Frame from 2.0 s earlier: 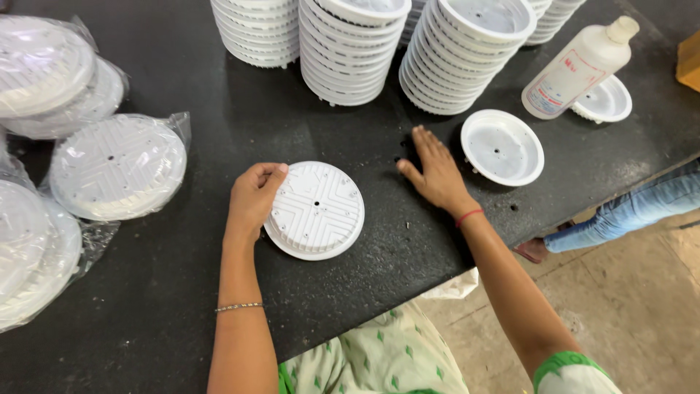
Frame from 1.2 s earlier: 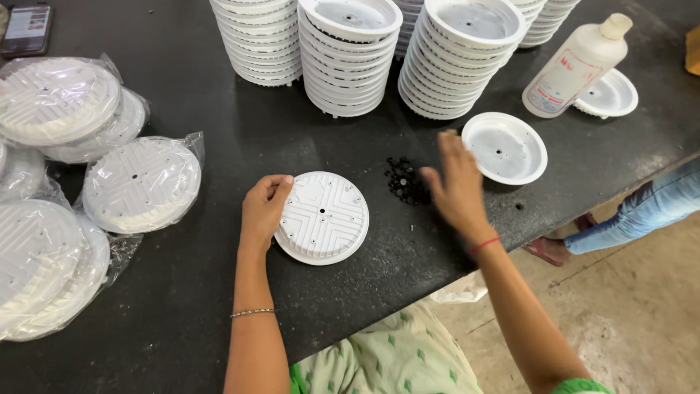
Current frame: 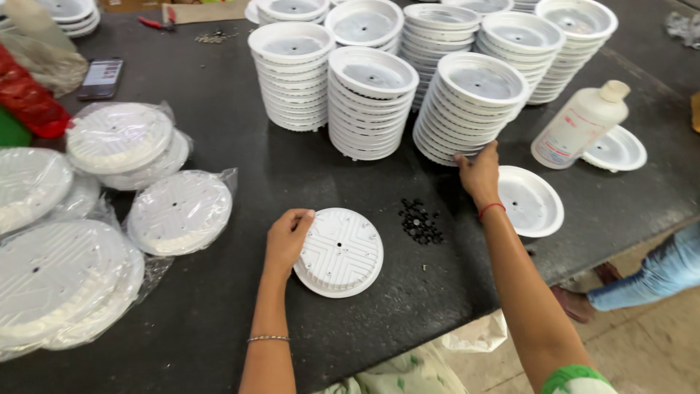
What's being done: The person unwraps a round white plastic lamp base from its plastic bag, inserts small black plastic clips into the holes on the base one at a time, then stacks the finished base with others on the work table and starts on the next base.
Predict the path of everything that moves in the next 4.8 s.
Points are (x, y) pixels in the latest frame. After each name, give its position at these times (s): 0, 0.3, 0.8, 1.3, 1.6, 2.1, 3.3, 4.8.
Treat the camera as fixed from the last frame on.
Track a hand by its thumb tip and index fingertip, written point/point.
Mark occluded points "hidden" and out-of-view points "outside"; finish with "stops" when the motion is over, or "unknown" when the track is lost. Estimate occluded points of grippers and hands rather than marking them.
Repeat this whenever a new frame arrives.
white ribbed lamp base: (338, 252) (340, 250) (344, 250) (349, 248) (350, 247) (352, 257) (357, 280) (346, 284)
left hand: (312, 214)/(312, 214) (313, 212)/(312, 214) (315, 212)/(314, 214) (320, 211)/(319, 213) (321, 211)/(319, 212) (322, 212)/(319, 221) (213, 113)/(183, 94) (273, 120)/(280, 120)
right hand: (453, 151)/(490, 136) (437, 156)/(493, 141) (411, 129)/(424, 111) (381, 96)/(365, 87) (371, 110)/(368, 82) (366, 206)/(364, 195) (329, 230)/(332, 238) (314, 225)/(322, 237)

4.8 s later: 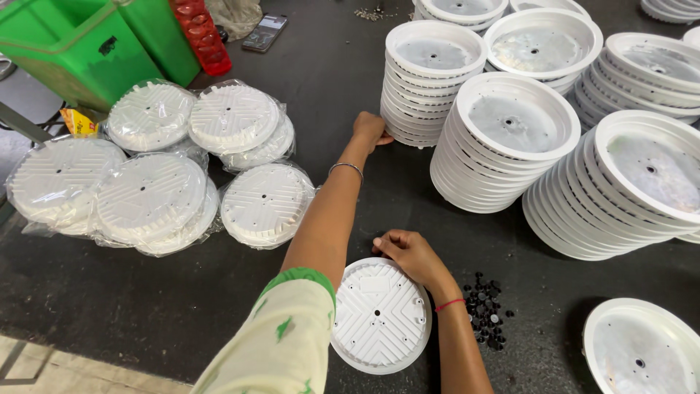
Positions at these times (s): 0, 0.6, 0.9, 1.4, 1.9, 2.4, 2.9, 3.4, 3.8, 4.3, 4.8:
white ribbed lamp base: (378, 315) (374, 304) (373, 301) (377, 309) (378, 324) (373, 320) (361, 307) (355, 305) (364, 308) (369, 309) (369, 316)
stack of white lamp bases: (427, 82) (347, 93) (333, 94) (334, 83) (333, 47) (337, 41) stops
stack of white lamp bases: (501, 142) (501, 142) (501, 142) (501, 142) (501, 142) (501, 142) (490, 138) (471, 131) (454, 121) (409, 99) (378, 59)
left hand: (388, 117)/(394, 120) (321, 130)/(323, 126) (316, 135)/(311, 130) (352, 132)/(334, 132) (337, 67)/(313, 75) (365, 74)/(342, 71) (476, 226)/(492, 213) (445, 217)/(453, 200) (476, 176)/(491, 156) (411, 173)/(441, 154) (386, 128)/(409, 123)
right hand: (376, 241)/(380, 255) (374, 235)/(377, 248) (372, 234)/(375, 246) (376, 240)/(377, 249) (377, 253)/(378, 261) (372, 249)/(378, 262) (365, 242)/(365, 233) (361, 239)/(362, 237) (364, 237)/(362, 232) (368, 241)/(370, 242) (368, 244)/(370, 248)

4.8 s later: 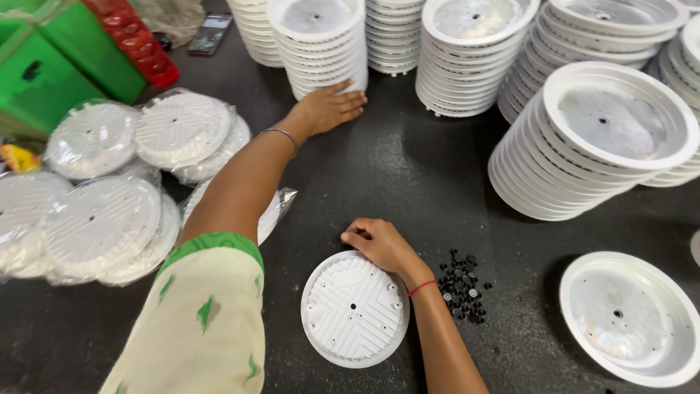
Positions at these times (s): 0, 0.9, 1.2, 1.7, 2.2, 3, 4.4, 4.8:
white ribbed lamp base: (354, 309) (339, 305) (362, 326) (326, 286) (364, 298) (366, 299) (384, 300) (373, 301)
stack of white lamp bases: (587, 140) (587, 140) (562, 141) (553, 132) (401, 103) (282, 88) (288, 92) (288, 92)
white lamp bases in plastic bags: (190, 135) (190, 135) (190, 135) (190, 135) (190, 135) (190, 135) (179, 166) (169, 180)
left hand: (348, 116)/(370, 107) (510, 195)/(521, 187) (574, 220)/(601, 201) (565, 167)/(576, 147) (421, 145)/(425, 130) (337, 160)/(342, 153) (255, 152)/(244, 139) (243, 157)/(237, 151)
right hand: (344, 237)/(347, 241) (333, 234)/(336, 228) (338, 236)/(341, 234) (338, 236)/(341, 234) (350, 233)/(351, 231) (351, 232)/(354, 233) (370, 231)/(369, 236) (359, 232)/(361, 234)

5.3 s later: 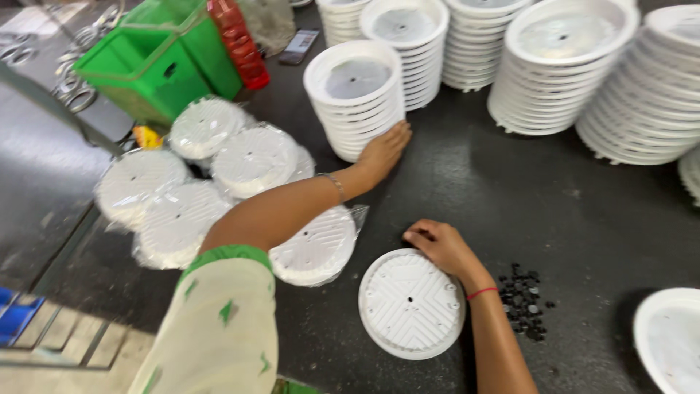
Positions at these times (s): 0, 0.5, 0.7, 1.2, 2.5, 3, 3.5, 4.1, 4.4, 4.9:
white ribbed lamp base: (411, 303) (407, 305) (407, 305) (408, 309) (438, 286) (436, 284) (446, 286) (454, 291) (452, 287) (440, 296)
white dish-shaped lamp base: (670, 344) (670, 344) (670, 344) (670, 344) (670, 344) (670, 344) (691, 314) (454, 143) (452, 156) hidden
stack of white lamp bases: (357, 101) (351, 97) (339, 90) (323, 63) (326, 107) (326, 107) (326, 107) (326, 107) hidden hidden
left hand: (397, 158)/(407, 137) (363, 166)/(383, 154) (354, 156)/(370, 147) (341, 125)/(354, 123) (425, 208)/(439, 209) (446, 236)/(454, 231) (453, 234)/(457, 232) (457, 232)/(465, 230) (456, 233)/(462, 237) (458, 244)/(453, 244)
right hand: (407, 235)/(409, 236) (404, 238)/(404, 241) (403, 236)/(404, 241) (404, 239)/(404, 242) (452, 221)/(450, 221) (485, 279)/(486, 273) (681, 348)/(678, 325) (453, 178)/(453, 161) (497, 271)/(500, 250) (535, 376)/(537, 361)

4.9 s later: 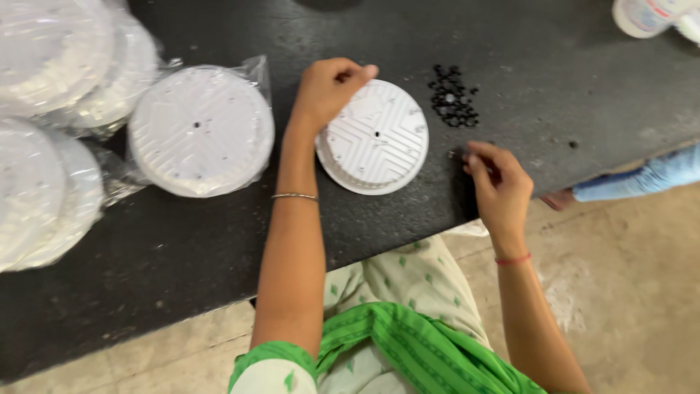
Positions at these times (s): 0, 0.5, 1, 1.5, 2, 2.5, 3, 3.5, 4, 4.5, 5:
white ribbed lamp base: (373, 137) (373, 137) (375, 136) (376, 135) (380, 136) (379, 138) (386, 137) (387, 135) (389, 134) (386, 139) (378, 139)
small black plastic clip: hidden (460, 120) (461, 136) (464, 150) (462, 153) (397, 129) (382, 132) (381, 131) (381, 131) hidden hidden
left hand: (374, 71)/(364, 78) (365, 70)/(363, 78) (364, 70)/(363, 75) (364, 69)/(363, 74) (366, 70)/(366, 76) (370, 70)/(367, 78) (376, 70)/(370, 77) (377, 69)/(372, 76) (376, 69)/(371, 77) (368, 73)/(370, 73) (358, 70)/(362, 70)
right hand: (474, 158)/(472, 146) (464, 128)/(466, 118) (465, 142)/(466, 131) (470, 155)/(471, 142) (468, 157)/(468, 144) (405, 135)/(403, 120) (390, 135)/(383, 123) (389, 135)/(383, 124) (389, 128)/(374, 66) (392, 137)/(373, 77) (385, 129)/(376, 56)

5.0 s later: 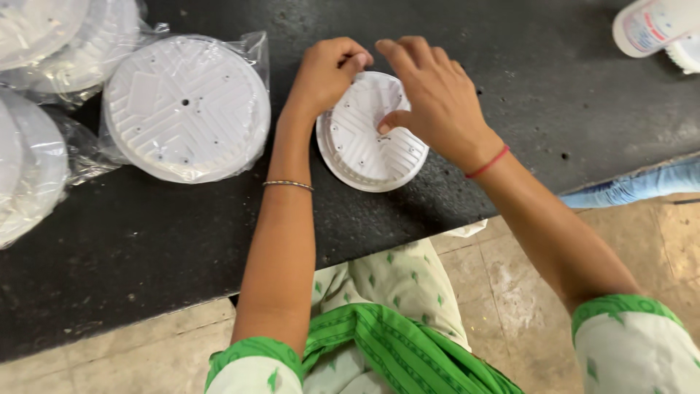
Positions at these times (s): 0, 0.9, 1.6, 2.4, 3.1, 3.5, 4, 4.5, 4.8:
small metal screw: hidden (447, 155) (443, 126) (430, 126) (427, 126) (426, 123) (428, 124) (427, 107) (427, 109)
right hand: (386, 123)/(385, 45) (450, 159)/(454, 150) (446, 130)/(449, 120) (435, 127)/(438, 115) (433, 128)/(432, 118) (430, 128)/(431, 115) (434, 127)/(434, 115) (434, 106)/(434, 98) (434, 110)/(433, 100)

